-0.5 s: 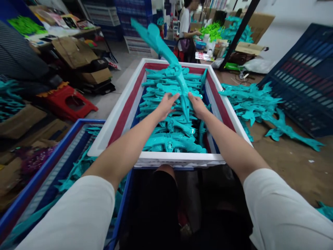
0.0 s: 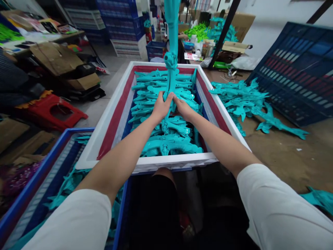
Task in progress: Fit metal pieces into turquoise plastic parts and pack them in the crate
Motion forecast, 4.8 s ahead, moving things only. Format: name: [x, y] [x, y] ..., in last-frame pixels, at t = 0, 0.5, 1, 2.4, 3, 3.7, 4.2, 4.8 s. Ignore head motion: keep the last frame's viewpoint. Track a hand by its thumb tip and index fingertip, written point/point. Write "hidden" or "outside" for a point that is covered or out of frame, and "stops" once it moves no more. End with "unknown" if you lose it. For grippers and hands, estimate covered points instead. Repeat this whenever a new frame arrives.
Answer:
turquoise plastic half shell: [170, 60] [145, 58] [86, 107] hidden hidden hidden hidden hidden
turquoise plastic half shell: [173, 60] [243, 84] hidden hidden hidden hidden hidden hidden
turquoise plastic half shell: hidden hidden [165, 124] [153, 55] [71, 117] hidden hidden hidden
turquoise plastic half shell: hidden hidden [166, 127] [230, 60] hidden hidden hidden hidden
turquoise plastic half shell: hidden hidden hidden hidden [166, 146] [167, 143] [193, 83] [173, 90]
bunch of turquoise plastic shells: hidden hidden hidden hidden [167, 149] [171, 144] [201, 82] [177, 90]
left hand: [172, 92]/[169, 93] [164, 99]/[162, 93] [124, 77]/[135, 79] [175, 105]/[171, 95] [114, 77]/[128, 72] [167, 116]/[165, 114] [172, 95]/[167, 97] [182, 111]/[177, 94]
right hand: [168, 90]/[167, 102] [223, 73]/[211, 88] [179, 137]/[175, 126] [215, 74]/[211, 79] [178, 133]/[178, 121] [175, 146]/[171, 138] [192, 93]/[192, 87] [168, 95]/[170, 90]

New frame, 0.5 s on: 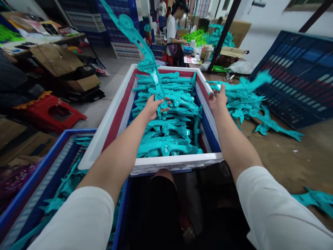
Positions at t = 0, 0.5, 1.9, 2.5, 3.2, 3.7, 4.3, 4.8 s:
turquoise plastic half shell: [147, 61] [88, 108] hidden hidden hidden hidden hidden hidden
turquoise plastic half shell: hidden [165, 125] [156, 59] [74, 117] hidden hidden hidden hidden
turquoise plastic half shell: hidden [166, 128] [229, 64] hidden hidden hidden hidden hidden
turquoise plastic half shell: hidden hidden hidden [166, 147] [167, 144] [193, 86] [174, 92] [190, 89]
bunch of turquoise plastic shells: hidden hidden hidden [167, 150] [171, 145] [201, 85] [178, 92] [193, 88]
left hand: [166, 101]/[164, 95] [127, 79]/[137, 81] [176, 107]/[172, 97] [117, 79]/[131, 75] [167, 117]/[166, 115] [173, 97]/[169, 99] [183, 113]/[178, 96] [188, 123]/[182, 105]
right hand: [222, 76]/[210, 91] [179, 138]/[176, 128] [215, 77]/[210, 82] [178, 134]/[178, 123] [175, 147]/[172, 139] [192, 95]/[192, 90] [170, 97]/[171, 92] unknown

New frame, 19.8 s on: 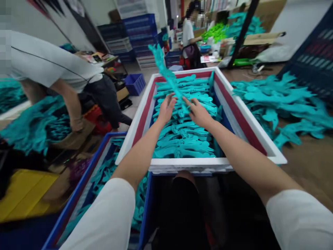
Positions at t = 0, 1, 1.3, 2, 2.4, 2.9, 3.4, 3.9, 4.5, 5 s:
bunch of turquoise plastic shells: [172, 80] [255, 79] hidden hidden hidden hidden hidden hidden hidden hidden
turquoise plastic half shell: hidden hidden hidden hidden [178, 120] [178, 78] [173, 74] [161, 71] [148, 77] [104, 105]
turquoise plastic half shell: hidden hidden hidden hidden [181, 123] [180, 78] [176, 73] [164, 71] [269, 45] hidden
left hand: [179, 95]/[179, 96] [186, 134]/[177, 135] [178, 144]/[177, 141] [185, 154]/[185, 147] [179, 120]/[183, 117] [195, 108]/[186, 102] [190, 105]/[181, 96] [186, 96]/[177, 94] [170, 90]/[163, 91] [134, 92]/[137, 90]
right hand: [184, 109]/[180, 99] [203, 91]/[205, 86] unknown

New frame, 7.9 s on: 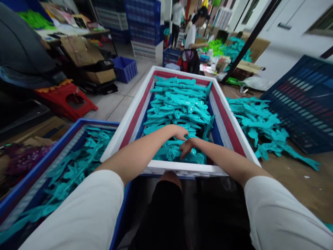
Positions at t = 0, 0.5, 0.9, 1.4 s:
turquoise plastic half shell: [174, 148] [217, 89] [171, 91] [113, 93]
turquoise plastic half shell: [176, 151] [221, 89] [206, 60] hidden
left hand: [186, 140]/[188, 139] [209, 122]/[203, 119] unknown
right hand: [174, 158]/[180, 150] [211, 92]/[205, 104] [190, 104]/[197, 107] [195, 113]/[197, 108]

